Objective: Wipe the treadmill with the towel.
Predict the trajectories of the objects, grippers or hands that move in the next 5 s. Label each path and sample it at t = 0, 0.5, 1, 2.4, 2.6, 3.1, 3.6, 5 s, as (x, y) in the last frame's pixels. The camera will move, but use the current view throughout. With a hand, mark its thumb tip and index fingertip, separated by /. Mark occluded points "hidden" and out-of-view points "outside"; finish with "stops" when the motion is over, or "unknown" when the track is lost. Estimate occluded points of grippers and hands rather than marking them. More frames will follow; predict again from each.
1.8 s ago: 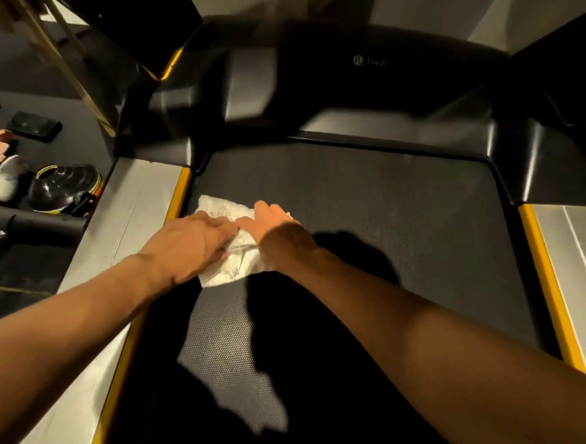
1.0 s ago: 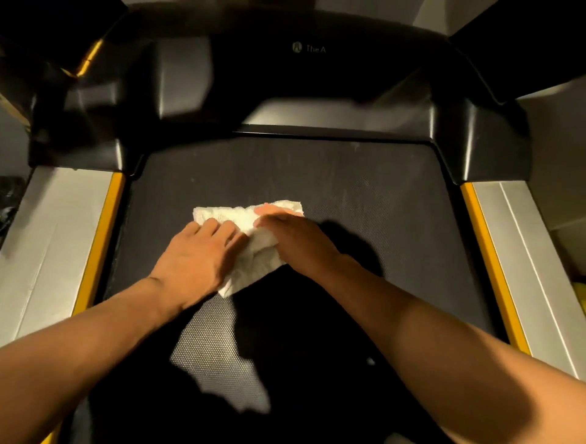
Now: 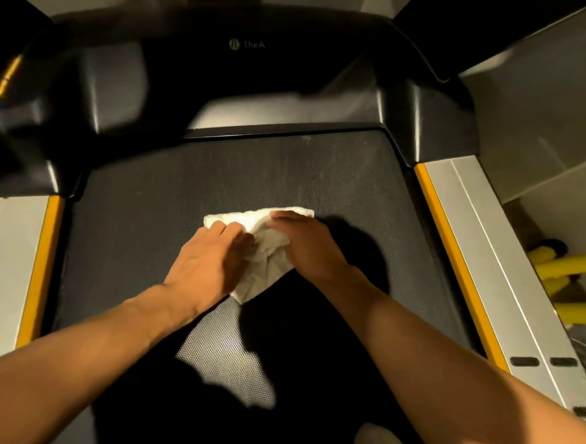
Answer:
white towel: (260, 246) (279, 241) (284, 240) (340, 238) (346, 240) (360, 232) (382, 236) (320, 273)
left hand: (243, 261)/(244, 243) (269, 256)/(269, 238) (270, 247)/(270, 234) (315, 245)/(315, 234) (307, 247)/(315, 236) (347, 227)/(347, 220) (378, 234)/(370, 236) (304, 287)/(311, 252)
right hand: (284, 236)/(265, 219) (301, 231)/(287, 211) (308, 230)/(294, 210) (376, 239)/(354, 218) (353, 247)/(349, 239) (371, 232)/(368, 211) (380, 235)/(380, 214) (340, 288)/(327, 269)

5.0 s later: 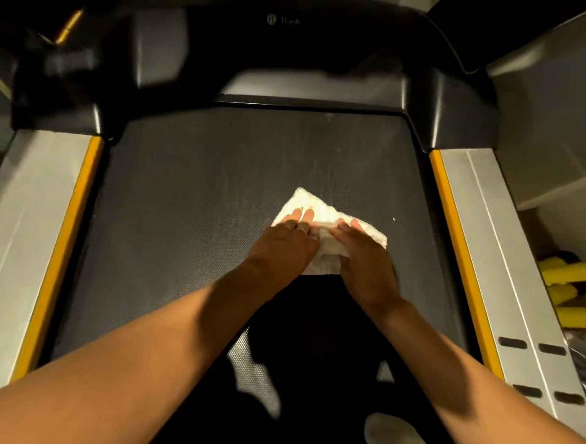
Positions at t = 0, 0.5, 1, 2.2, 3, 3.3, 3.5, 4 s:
white towel: (326, 235) (312, 241) (270, 240) (181, 259) (155, 276) (151, 290) (137, 293) (183, 286)
left hand: (310, 245)/(320, 215) (296, 245)/(303, 229) (245, 251)/(248, 238) (150, 282)/(164, 242) (128, 294)/(128, 261) (131, 322)/(131, 281) (111, 323)/(111, 287) (173, 312)/(163, 279)
right hand: (343, 250)/(333, 233) (329, 260)/(320, 239) (284, 249)/(278, 230) (217, 257)/(186, 238) (192, 265)/(156, 250) (187, 286)/(160, 265) (179, 290)/(139, 275) (202, 291)/(184, 274)

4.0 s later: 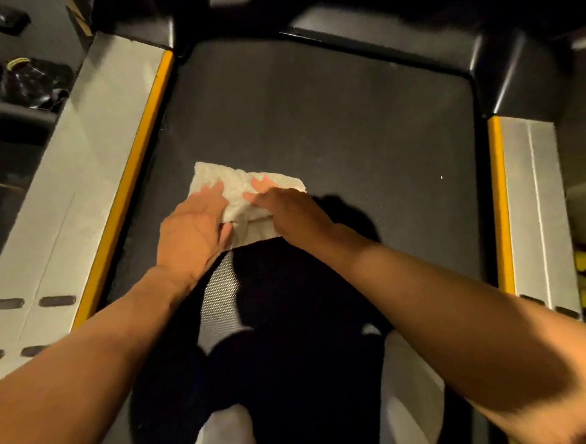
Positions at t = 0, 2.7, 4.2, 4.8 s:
white towel: (242, 204) (408, 240) (352, 280) (322, 274)
left hand: (233, 224)/(224, 195) (388, 239)/(390, 227) (331, 289)/(332, 268) (299, 277)/(306, 257)
right hand: (259, 210)/(242, 194) (425, 266)/(420, 235) (376, 295)/(361, 259) (343, 282)/(333, 252)

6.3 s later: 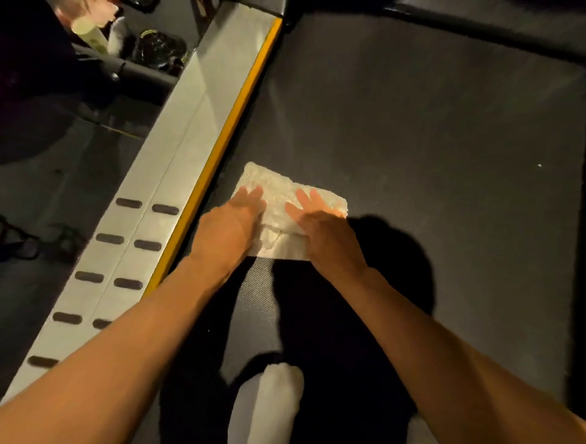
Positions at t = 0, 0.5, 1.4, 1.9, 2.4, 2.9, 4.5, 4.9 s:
white towel: (281, 215) (257, 233) (286, 251) (320, 268) (363, 280) (388, 287) (502, 348) (504, 359)
left hand: (255, 219)/(262, 185) (222, 249)/(234, 219) (256, 249)/(258, 242) (291, 265)/(292, 245) (338, 290)/(342, 252) (374, 301)/(376, 259) unknown
right hand: (302, 227)/(289, 206) (290, 241)/(266, 219) (305, 248)/(300, 226) (360, 275)/(332, 245) (394, 287)/(370, 253) (414, 300)/(398, 268) (534, 374)/(531, 335) (535, 387)/(535, 348)

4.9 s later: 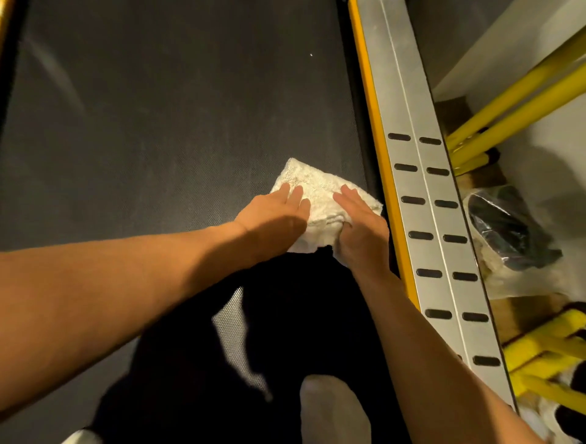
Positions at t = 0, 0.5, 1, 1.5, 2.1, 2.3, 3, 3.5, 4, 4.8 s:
white towel: (323, 207) (313, 216) (259, 208) (219, 221) (181, 236) (178, 234) (125, 258) (113, 269) (103, 266) (62, 281)
left hand: (266, 225)/(274, 212) (285, 210)/(284, 211) (235, 210)/(244, 201) (190, 225)/(199, 216) (144, 235)/(166, 208) (149, 238)/(162, 223) (76, 290)/(89, 257) (64, 292)/(70, 267) (52, 301)/(54, 275) (17, 312)/(19, 260)

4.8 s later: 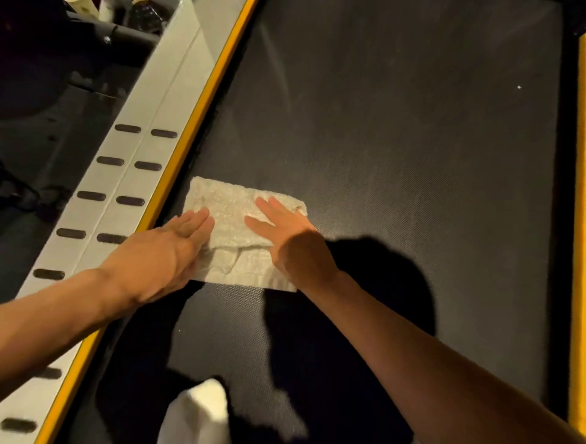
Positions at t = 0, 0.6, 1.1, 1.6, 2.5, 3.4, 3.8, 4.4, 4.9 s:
white towel: (240, 236) (226, 244) (216, 257) (223, 262) (312, 294) (400, 311) (421, 310) (477, 335) (476, 350)
left hand: (209, 250)/(222, 208) (188, 258)/(188, 249) (180, 265)/(184, 260) (175, 267)/(175, 261) (287, 293)/(287, 272) (377, 303)/(381, 283) (398, 298)/(405, 284) (452, 321)/(451, 308) (453, 324)/(455, 315)
right hand: (283, 243)/(254, 223) (262, 238)/(237, 228) (227, 261)/(216, 237) (258, 266)/(237, 245) (353, 304)/(322, 264) (440, 337)/(422, 288) (440, 322)/(438, 290) (513, 353)/(498, 308) (496, 361)/(500, 329)

